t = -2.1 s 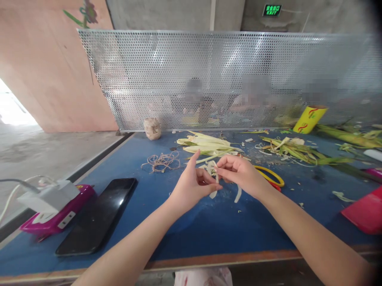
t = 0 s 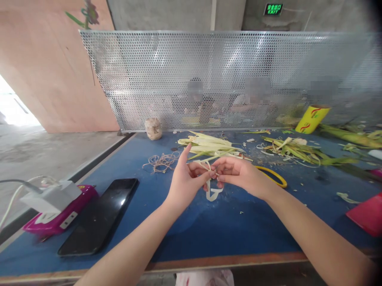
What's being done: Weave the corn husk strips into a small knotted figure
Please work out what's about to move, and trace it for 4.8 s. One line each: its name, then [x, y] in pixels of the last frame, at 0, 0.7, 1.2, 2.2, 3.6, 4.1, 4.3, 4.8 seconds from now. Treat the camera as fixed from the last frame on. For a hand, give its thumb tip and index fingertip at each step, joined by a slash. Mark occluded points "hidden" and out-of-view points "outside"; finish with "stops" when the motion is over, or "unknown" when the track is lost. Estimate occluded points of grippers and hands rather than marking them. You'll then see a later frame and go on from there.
left hand: [218, 173]/[191, 145] [215, 168]/[190, 143] [212, 166]/[188, 143] [218, 174]/[198, 153] [212, 168]/[195, 150] [213, 173]/[196, 146] [215, 173]/[199, 146] [214, 173]/[195, 146]
right hand: [217, 178]/[213, 168] [214, 173]/[212, 173] [215, 170]/[218, 175] [216, 171]/[212, 167] [217, 181]/[213, 176] [219, 163]/[221, 172] [218, 163]/[226, 172] [218, 162]/[219, 175]

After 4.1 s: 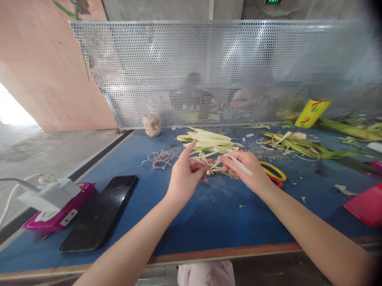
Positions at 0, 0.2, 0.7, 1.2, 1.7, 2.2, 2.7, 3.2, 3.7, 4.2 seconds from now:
knotted corn husk strips: [212, 166] [213, 166] [214, 166] [215, 173] [217, 179] [215, 174] [216, 175] [215, 176] [216, 173] [217, 170]
left hand: [212, 168]/[194, 141] [214, 168]/[197, 142] [213, 168]/[194, 141] [216, 175]/[190, 147] [218, 185]/[193, 153] [211, 178]/[189, 148] [213, 182]/[192, 152] [212, 180]/[193, 152] [213, 177]/[195, 150] [220, 180]/[200, 151]
right hand: [218, 158]/[220, 167] [216, 158]/[224, 167] [216, 157]/[218, 170] [222, 171]/[213, 162] [225, 177]/[223, 177] [223, 180]/[228, 177] [234, 166]/[231, 167] [227, 180]/[213, 182] [226, 179]/[220, 181] [216, 164]/[219, 169]

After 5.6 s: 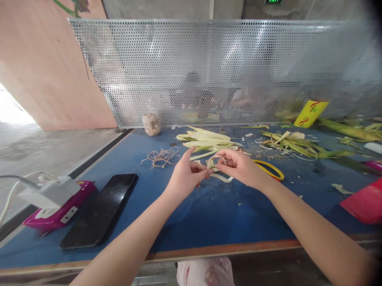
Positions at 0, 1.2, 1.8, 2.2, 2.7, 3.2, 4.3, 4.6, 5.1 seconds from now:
knotted corn husk strips: [214, 169] [211, 179] [210, 173] [212, 174] [213, 174] [211, 172] [216, 180] stops
left hand: [214, 171]/[196, 147] [225, 185]/[199, 151] [217, 180]/[194, 148] [221, 180]/[191, 148] [221, 184]/[192, 150] [227, 179]/[197, 156] [218, 180]/[194, 156] [215, 177]/[194, 155] [214, 175]/[192, 152]
right hand: [216, 165]/[216, 161] [217, 176]/[209, 181] [216, 174]/[204, 166] [211, 169]/[216, 176] [211, 172]/[209, 170] [214, 168]/[212, 171] [222, 177]/[224, 182] [218, 176]/[219, 179] [220, 178]/[216, 178]

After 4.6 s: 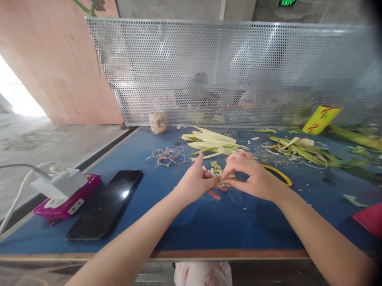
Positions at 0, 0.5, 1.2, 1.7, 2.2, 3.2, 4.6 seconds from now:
knotted corn husk strips: [220, 181] [221, 180] [218, 178] [218, 180] [218, 180] [215, 177] [220, 166]
left hand: [222, 179]/[200, 155] [221, 177]/[198, 152] [221, 176]/[197, 150] [220, 177]/[199, 151] [220, 177]/[200, 152] [216, 175]/[196, 149] [219, 163]/[199, 142]
right hand: [224, 178]/[225, 181] [227, 180]/[223, 180] [225, 178]/[228, 183] [225, 180]/[228, 186] [226, 180]/[230, 186] [221, 177]/[218, 181] [221, 173]/[215, 177]

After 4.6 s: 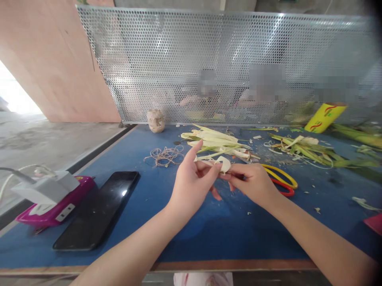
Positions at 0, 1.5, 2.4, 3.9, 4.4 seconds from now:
left hand: [224, 165]/[200, 142] [226, 167]/[199, 135] [232, 169]/[208, 138] [221, 163]/[206, 136] [223, 167]/[209, 135]
right hand: [224, 176]/[218, 179] [232, 177]/[235, 185] [234, 185]/[236, 191] [221, 189]/[227, 211] [232, 172]/[231, 181]

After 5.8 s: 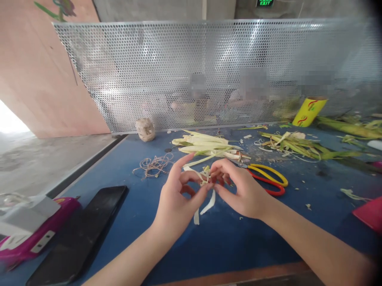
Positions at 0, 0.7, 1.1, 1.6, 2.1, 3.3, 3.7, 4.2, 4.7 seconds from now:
left hand: [210, 184]/[194, 157] [202, 181]/[188, 155] [203, 181]/[190, 153] [203, 193]/[198, 159] [200, 194]/[180, 153] [199, 175]/[176, 151] [208, 188]/[185, 155] [210, 189]/[192, 163] [208, 186]/[185, 155]
right hand: [216, 187]/[212, 178] [215, 182]/[208, 176] [209, 192]/[203, 179] [204, 184]/[205, 186] [204, 184]/[204, 185] [204, 186]/[212, 194] [207, 181]/[209, 182] [205, 178]/[207, 181] [208, 174]/[209, 178]

